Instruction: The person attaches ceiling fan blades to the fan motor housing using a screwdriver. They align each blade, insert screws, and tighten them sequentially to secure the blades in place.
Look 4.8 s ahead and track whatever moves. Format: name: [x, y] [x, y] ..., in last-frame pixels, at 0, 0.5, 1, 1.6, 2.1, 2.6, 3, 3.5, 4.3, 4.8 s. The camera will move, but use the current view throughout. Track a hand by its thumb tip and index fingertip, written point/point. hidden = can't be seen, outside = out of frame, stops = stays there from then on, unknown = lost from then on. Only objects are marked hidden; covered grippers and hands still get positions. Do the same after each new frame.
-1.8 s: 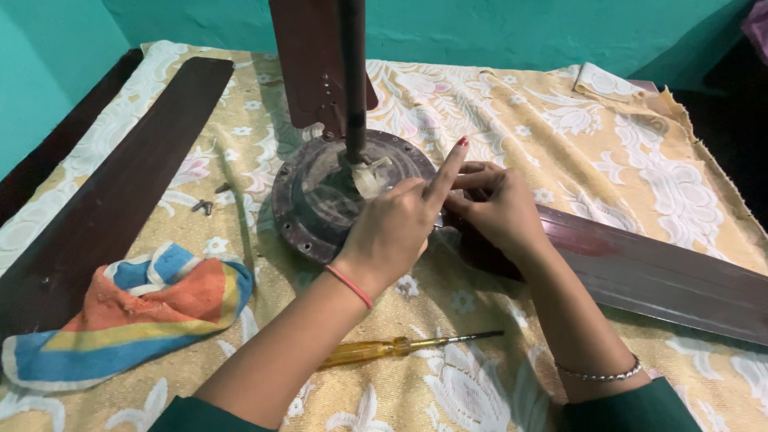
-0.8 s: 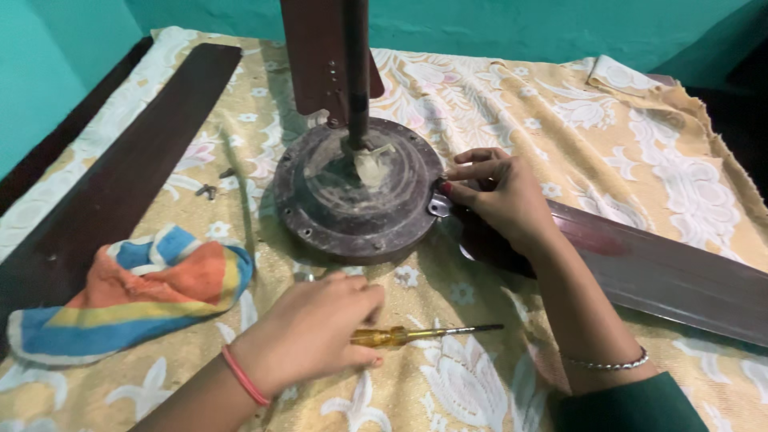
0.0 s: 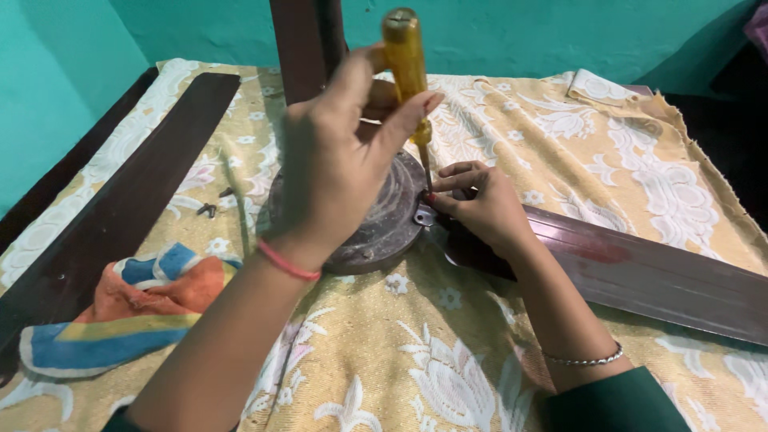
yellow-handled screwdriver: [416, 114] [436, 99] [430, 98] [440, 99] [435, 100] [437, 101] [439, 100] [441, 101] [454, 94] [452, 90]
left hand: [433, 90]/[413, 53] [459, 77]/[439, 35] [433, 79]/[427, 30] [447, 77]/[439, 30] [443, 76]/[427, 43] [449, 71]/[430, 38] [456, 70]/[433, 52] [449, 74]/[435, 47] [477, 56]/[464, 10] [475, 62]/[457, 6]

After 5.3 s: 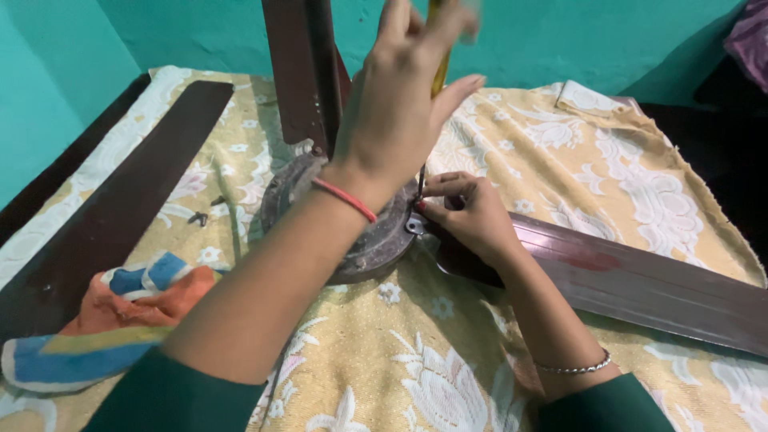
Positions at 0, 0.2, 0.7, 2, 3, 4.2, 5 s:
yellow-handled screwdriver: [437, 91] [433, 92] [450, 95] [454, 93] [450, 89] [444, 106] [433, 106]
glossy maroon fan blade: [614, 278] [625, 284] [628, 290] [617, 283] [622, 283] [613, 284] [622, 279]
left hand: [478, 85]/[474, 12] [472, 81]/outside [493, 57]/outside [493, 62]/outside [476, 40]/outside [478, 49]/outside outside/[467, 43]

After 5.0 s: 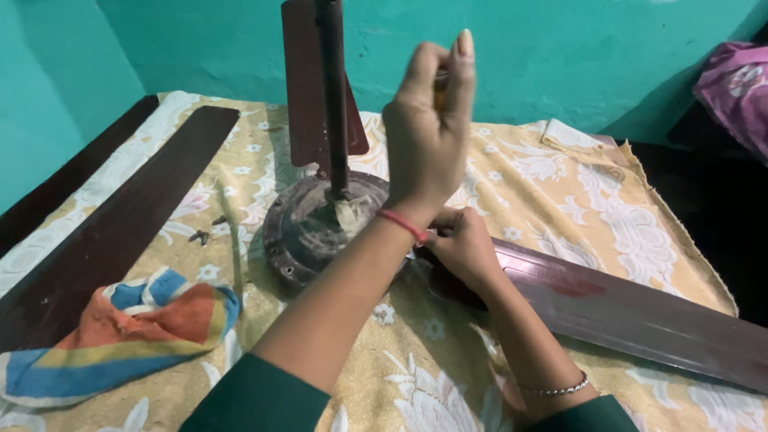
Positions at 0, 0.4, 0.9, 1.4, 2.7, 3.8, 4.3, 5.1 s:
yellow-handled screwdriver: [433, 144] [420, 144] [433, 136] [434, 137] [404, 133] [389, 159] [364, 153] [283, 229]
glossy maroon fan blade: [607, 306] [605, 306] [608, 306] [601, 306] [600, 306] [594, 291] [578, 297] [570, 299]
left hand: [467, 54]/[464, 91] [431, 32]/[440, 63] [458, 60]/[450, 52] [454, 69]/[448, 55] [412, 53]/[397, 34] [406, 121]/[397, 113] [389, 114]/[379, 105] [352, 165]/[338, 154]
right hand: [419, 237]/[416, 226] [412, 231]/[412, 227] [413, 250]/[414, 211] [451, 314]/[424, 231] [453, 321]/[429, 233] [451, 317]/[424, 226] [437, 290]/[426, 210] [400, 285]/[419, 226]

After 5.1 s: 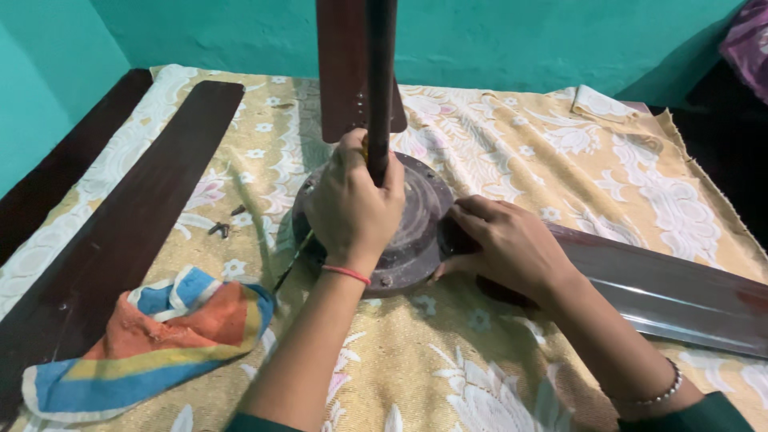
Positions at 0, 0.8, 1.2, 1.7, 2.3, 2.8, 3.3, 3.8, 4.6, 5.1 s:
yellow-handled screwdriver: [318, 224] [307, 225] [313, 229] [380, 297] [383, 346] stops
glossy maroon fan blade: [630, 286] [689, 177] [679, 299] [646, 303] [662, 292] [657, 289] [652, 291] [651, 282] [665, 255] [657, 249]
small dark screw: hidden hidden hidden hidden hidden [470, 242] [474, 244] [453, 209] hidden hidden
left hand: [388, 150]/[372, 138] [388, 155]/[370, 137] [400, 151]/[371, 134] [537, 258]/[502, 251] [502, 289]/[465, 266] [476, 249]/[486, 233] [481, 252]/[476, 225] [456, 219]/[457, 197] [441, 217]/[465, 201] [439, 223]/[458, 216]
right hand: [440, 274]/[456, 210] [580, 146]/[557, 119] [482, 281]/[484, 222] [470, 272]/[475, 227] [493, 274]/[488, 225] [488, 281]/[482, 218] [496, 312]/[492, 205] [537, 319]/[511, 219] [552, 292]/[528, 212] [558, 283]/[526, 216]

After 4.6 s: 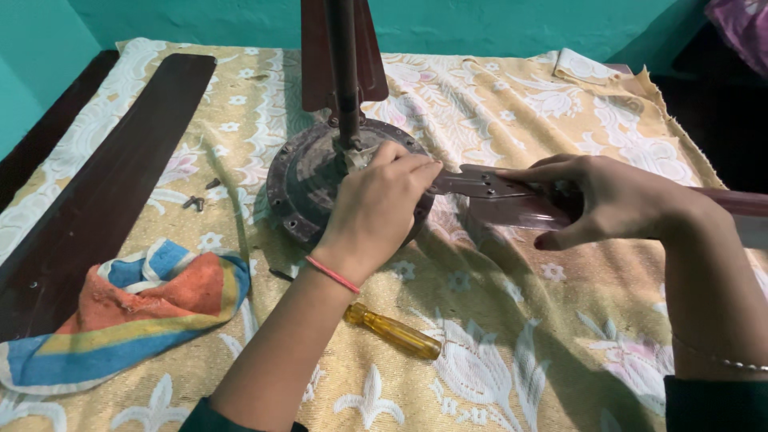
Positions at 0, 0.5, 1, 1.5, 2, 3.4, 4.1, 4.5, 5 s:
yellow-handled screwdriver: [355, 313] [355, 313] [355, 313] [355, 313] [355, 313] [355, 322] [453, 72] [469, 72] [469, 76]
glossy maroon fan blade: [642, 211] [635, 207] [641, 198] [649, 270] [645, 274] [625, 272] [647, 268] [644, 269] [641, 269]
left hand: [413, 182]/[438, 165] [413, 189]/[432, 181] [416, 193]/[429, 188] [410, 200]/[429, 196] [412, 198]/[434, 190] [392, 339]/[389, 319] [457, 56]/outside [479, 60]/outside [483, 55]/outside
right hand: [529, 257]/[506, 176] [536, 248]/[505, 182] [540, 248]/[500, 179] [516, 294]/[483, 200] [485, 262]/[471, 183] [436, 194]/[443, 154] [439, 194]/[444, 167] stops

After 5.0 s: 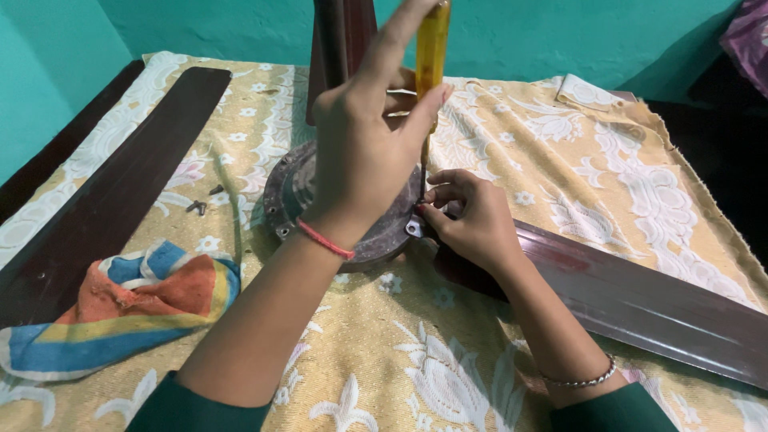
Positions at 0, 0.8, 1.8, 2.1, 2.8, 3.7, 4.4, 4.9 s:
yellow-handled screwdriver: [428, 106] [461, 96] [468, 94] [475, 98] [457, 105] [456, 93] [462, 88] [448, 90]
glossy maroon fan blade: [613, 290] [611, 286] [603, 288] [602, 289] [596, 290] [601, 294] [605, 295] [608, 297]
left hand: [450, 88]/[423, 6] [503, 65]/outside [504, 64]/outside [512, 70]/[517, 0] [494, 73]/[498, 7] [493, 60]/[471, 6] [491, 55]/outside [486, 51]/outside
right hand: [427, 210]/[433, 186] [421, 208]/[422, 194] stops

